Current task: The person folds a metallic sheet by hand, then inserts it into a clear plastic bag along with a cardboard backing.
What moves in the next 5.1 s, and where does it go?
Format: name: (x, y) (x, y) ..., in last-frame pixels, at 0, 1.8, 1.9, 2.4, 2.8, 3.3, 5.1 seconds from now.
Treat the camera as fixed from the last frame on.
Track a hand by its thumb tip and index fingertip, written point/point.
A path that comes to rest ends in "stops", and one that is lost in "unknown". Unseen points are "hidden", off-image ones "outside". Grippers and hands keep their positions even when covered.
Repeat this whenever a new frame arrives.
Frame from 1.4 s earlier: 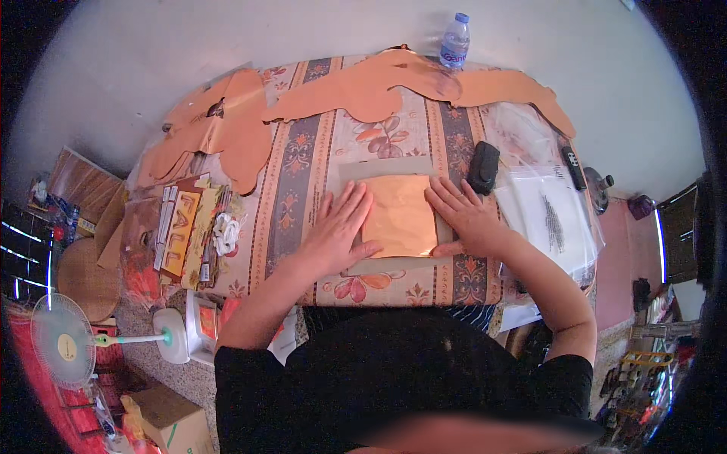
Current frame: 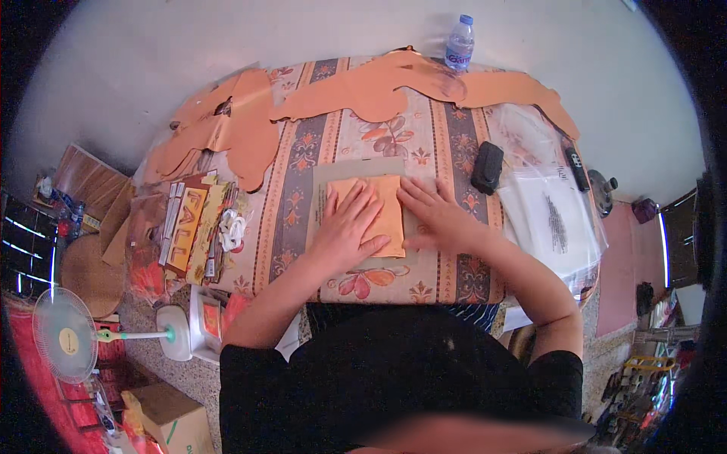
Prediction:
right hand: (406, 246)/(401, 187) (395, 210)/(395, 195) (397, 213)/(396, 196) (406, 237)/(400, 200) (404, 257)/(402, 202) (407, 253)/(402, 200) (405, 239)/(400, 198)

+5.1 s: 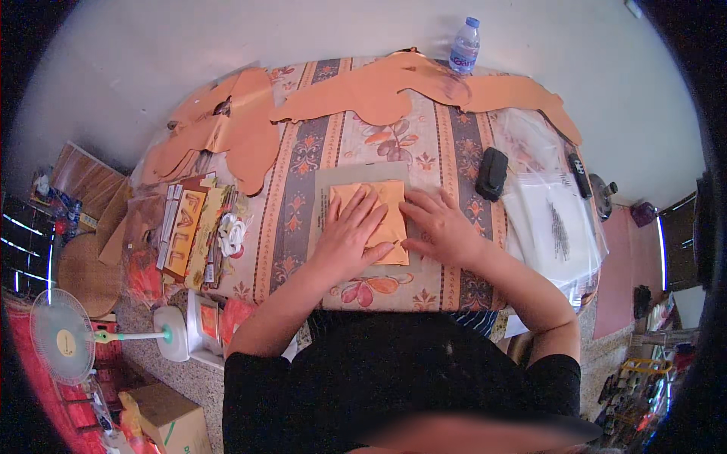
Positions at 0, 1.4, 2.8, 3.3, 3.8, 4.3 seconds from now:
folded copper metallic sheet: (368, 224) (368, 223) (353, 225) (344, 225) stops
right hand: (407, 244)/(403, 203) (407, 262)/(407, 199) (392, 263)/(388, 204) (387, 263)/(381, 205) (393, 263)/(386, 206) (397, 263)/(393, 204)

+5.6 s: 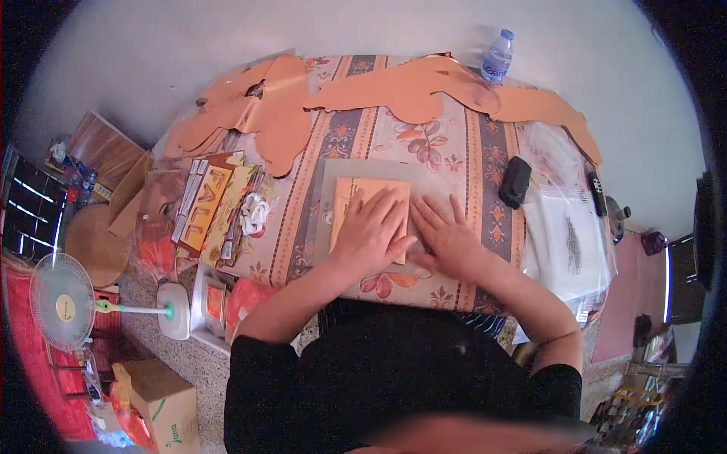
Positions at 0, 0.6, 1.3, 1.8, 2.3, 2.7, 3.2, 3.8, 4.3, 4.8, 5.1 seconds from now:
folded copper metallic sheet: (370, 219) (392, 201) (393, 209) (396, 213) (408, 218) stops
clear plastic bag with printed warning: (370, 215) (391, 200) (394, 207) (397, 209) (411, 214) stops
grey cardboard backing: (374, 212) (392, 199) (394, 207) (397, 209) (412, 215) stops
left hand: (408, 244)/(404, 200) (399, 253)/(411, 219) (382, 168)/(375, 157) (380, 162)/(376, 158) (394, 163)/(391, 161) (391, 166)/(387, 165) stops
right hand: (413, 259)/(412, 207) (448, 232)/(443, 203) (402, 176)/(403, 153) (406, 176)/(408, 155) (434, 147)/(438, 133) (432, 155)/(430, 153) (433, 153)/(431, 149) (431, 154)/(432, 151) (431, 156)/(432, 149) (432, 154)/(434, 150) (431, 155)/(438, 155)

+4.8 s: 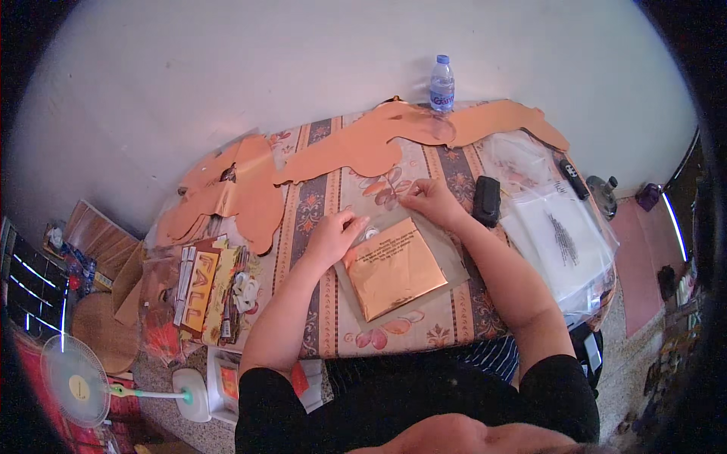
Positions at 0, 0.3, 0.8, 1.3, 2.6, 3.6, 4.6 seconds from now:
grey cardboard backing: (399, 264) (398, 266) (398, 265) (398, 266) (397, 264) (394, 263) (384, 264)
left hand: (365, 221)/(356, 224) (365, 224)/(357, 226) (361, 219)/(356, 220) (362, 223)/(355, 224) (379, 236)/(372, 220) (415, 352)/(416, 321) (414, 352)/(414, 326)
right hand: (401, 201)/(402, 196) (400, 202)/(408, 200) (400, 201)/(410, 201) (400, 201)/(412, 202) (401, 200)/(408, 193) (419, 304)/(421, 294) (417, 304)/(420, 300)

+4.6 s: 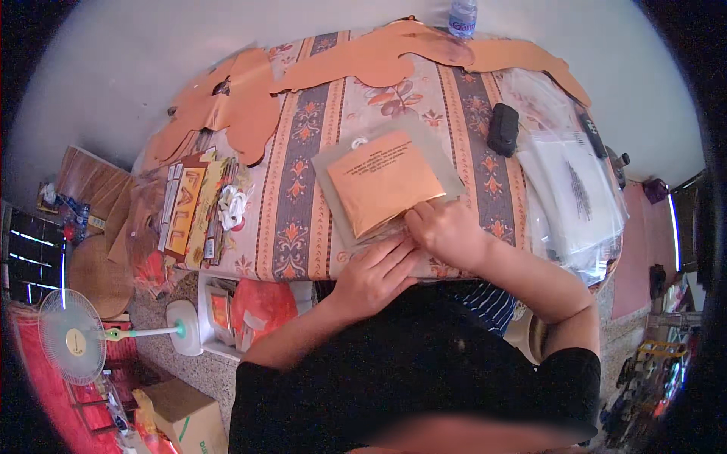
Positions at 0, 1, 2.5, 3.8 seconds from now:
folded copper metallic sheet: (385, 183) (378, 184) (393, 206) (400, 227)
clear plastic bag with printed warning: (387, 182) (382, 182) (395, 204) (403, 223)
grey cardboard backing: (387, 179) (383, 179) (396, 201) (404, 221)
left hand: (412, 281)/(415, 252) (350, 133)/(344, 132) (371, 145)/(366, 157) (384, 158)/(381, 162)
right hand: (420, 228)/(423, 224) (419, 226)/(424, 222) (415, 115)/(422, 130) (397, 150)/(406, 156)

